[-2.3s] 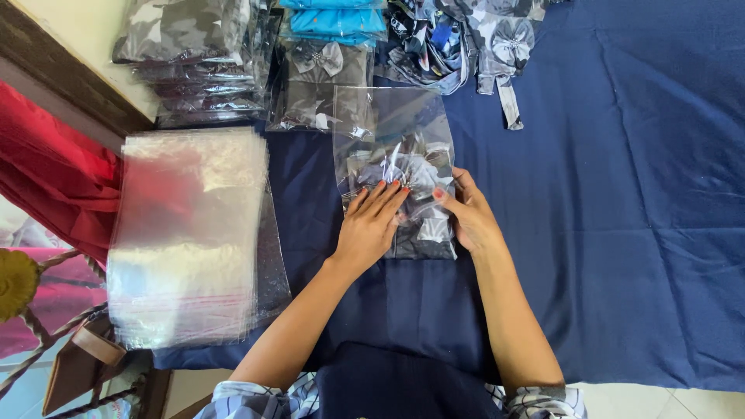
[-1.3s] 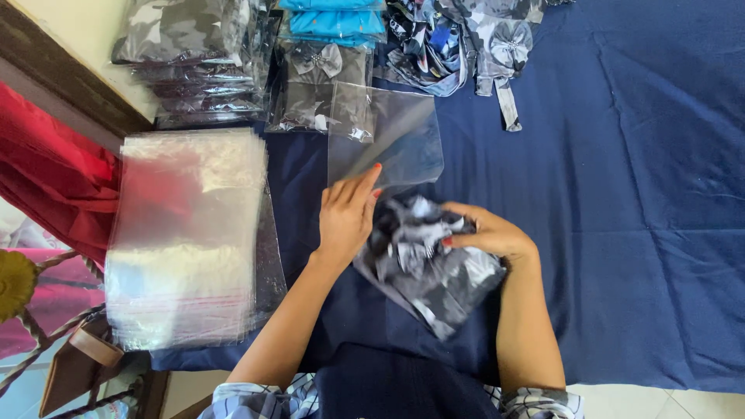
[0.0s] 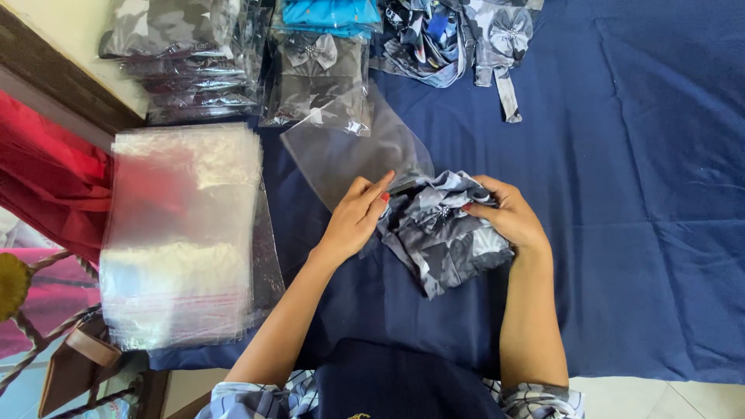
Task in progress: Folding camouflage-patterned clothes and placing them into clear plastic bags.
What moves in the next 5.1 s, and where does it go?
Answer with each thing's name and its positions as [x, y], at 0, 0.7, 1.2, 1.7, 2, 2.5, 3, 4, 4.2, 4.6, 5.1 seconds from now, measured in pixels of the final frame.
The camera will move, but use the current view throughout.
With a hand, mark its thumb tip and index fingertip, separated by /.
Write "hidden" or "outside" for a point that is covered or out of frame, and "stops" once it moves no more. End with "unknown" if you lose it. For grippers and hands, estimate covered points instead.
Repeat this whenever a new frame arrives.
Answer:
folded grey camouflage garment with bow: [445, 233] [426, 240] [418, 229] [413, 230] [412, 225] [410, 211] [407, 203] [420, 192] stops
clear plastic bag: [361, 161] [364, 158] [372, 152] [375, 152] [374, 153] [369, 151] [362, 148] [380, 147] [379, 145] [380, 147] [386, 156]
left hand: [383, 199]/[391, 174] [407, 210]/[405, 173] [419, 218]/[424, 188] [415, 214]/[428, 187] [411, 210]/[418, 182] [399, 203]/[400, 172] [395, 198]/[392, 165] [423, 196]/[412, 151] [430, 192]/[425, 150] [437, 197]/[429, 156] [452, 213]/[444, 170]
right hand: [462, 212]/[458, 189] [445, 214]/[436, 206] [438, 191]/[436, 192] [448, 222]/[449, 220] [443, 225]/[448, 218] [454, 192]/[445, 184] [402, 217]/[413, 201] [433, 205]/[439, 193] stops

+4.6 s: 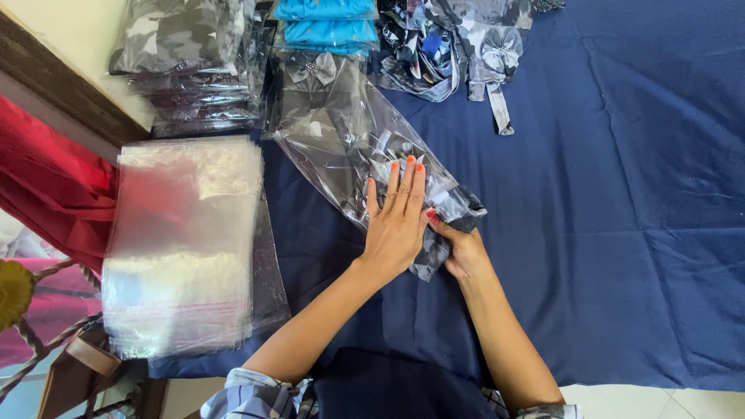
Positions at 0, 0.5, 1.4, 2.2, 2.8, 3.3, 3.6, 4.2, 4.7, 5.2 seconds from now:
folded grey camouflage garment with bow: [417, 203] [415, 199] [419, 190] [445, 177] [430, 193] [426, 188] [426, 187] [415, 175] [416, 176] [404, 176]
clear plastic bag: [376, 159] [382, 168] [397, 170] [436, 156] [411, 174] [409, 174] [414, 177] [407, 169] [413, 175] [407, 183]
left hand: [431, 207]/[422, 167] [445, 222]/[437, 181] [435, 223]/[441, 190] [385, 182]/[352, 169] [376, 176]/[380, 181] [400, 191]/[393, 184] [418, 209]/[400, 189] [430, 231]/[433, 202] [459, 250]/[459, 222] [439, 233]/[445, 211]
right hand: [426, 212]/[431, 200] [431, 215]/[433, 202] [434, 207]/[434, 201] [471, 198]/[461, 187] [454, 205]/[452, 201] [443, 213]/[444, 202] [446, 206]/[447, 202] [447, 222]/[444, 209] [450, 233]/[445, 228] [432, 242]/[442, 251]

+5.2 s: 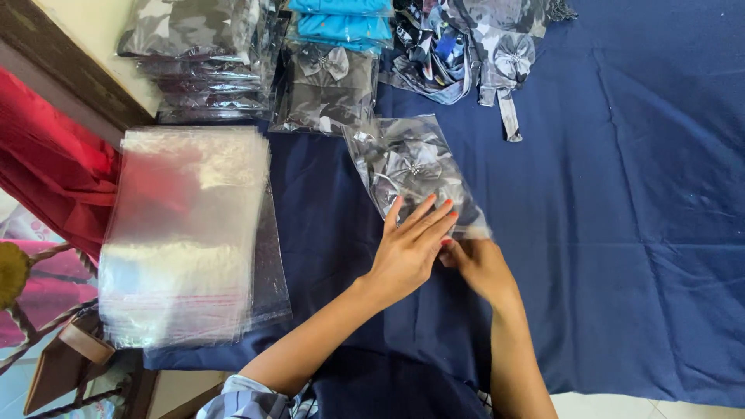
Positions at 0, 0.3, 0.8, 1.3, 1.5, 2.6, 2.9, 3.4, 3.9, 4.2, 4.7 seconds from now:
folded grey camouflage garment with bow: [414, 177] [417, 189] [411, 187] [413, 188] [412, 192] [413, 198] [413, 198] [414, 201] [414, 203] [410, 200] [417, 195]
clear plastic bag: [417, 184] [417, 196] [416, 198] [415, 203] [415, 208] [413, 211] [414, 211] [415, 215] [415, 217] [413, 214] [417, 206]
left hand: [448, 235]/[455, 214] [449, 244]/[470, 232] [449, 249]/[466, 232] [464, 279]/[471, 229] [445, 258]/[459, 215] [422, 210]/[415, 172] [411, 193]/[410, 165] [444, 197]/[435, 160] [439, 206]/[437, 169] [419, 244]/[420, 202] [412, 237]/[412, 188]
right hand: [438, 244]/[446, 253] [439, 271]/[440, 270] [406, 212]/[443, 206] [445, 256]/[473, 227] [417, 248]/[422, 217] [388, 269]/[392, 227] [401, 282]/[401, 241] [414, 310]/[411, 274] [445, 245]/[430, 231] [433, 222]/[433, 210] [438, 218]/[439, 209]

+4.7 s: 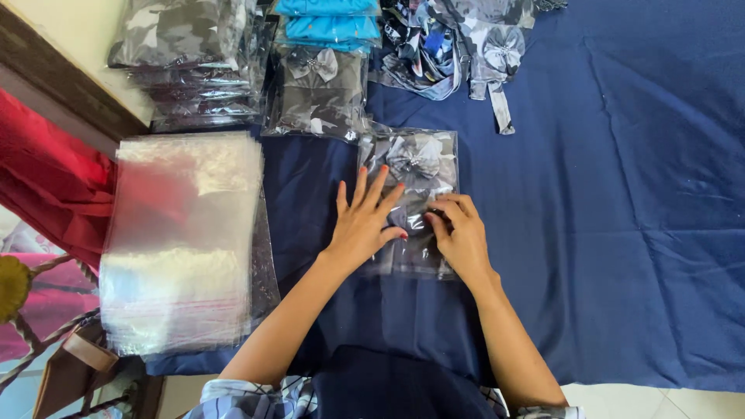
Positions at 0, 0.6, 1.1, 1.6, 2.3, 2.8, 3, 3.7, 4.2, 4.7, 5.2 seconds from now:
left hand: [405, 234]/[403, 186] [364, 222]/[354, 185] [362, 227]/[360, 190] [358, 225]/[349, 188] [357, 228]/[351, 187] [357, 222]/[351, 184] [358, 226]/[350, 189] [358, 227]/[358, 225] [359, 221]/[359, 223] [360, 215]/[358, 217] [361, 211]/[359, 215]
right hand: [430, 215]/[430, 206] [462, 231]/[462, 229] [458, 232]/[456, 229] [458, 229]/[455, 230] [458, 232]/[453, 233] [470, 220]/[468, 223] [464, 225]/[463, 227] [455, 234]/[455, 236] [458, 228]/[457, 230] [458, 226]/[459, 227] [460, 220]/[462, 222]

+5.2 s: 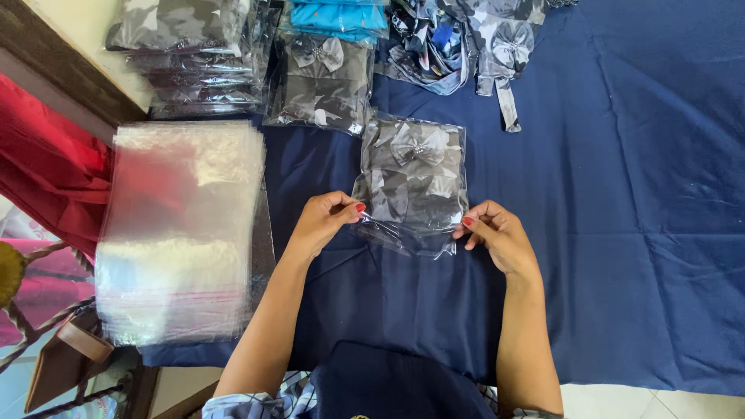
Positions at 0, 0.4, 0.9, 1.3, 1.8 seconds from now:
clear plastic bag: [413, 186] [419, 180] [418, 175] [419, 165] [416, 171]

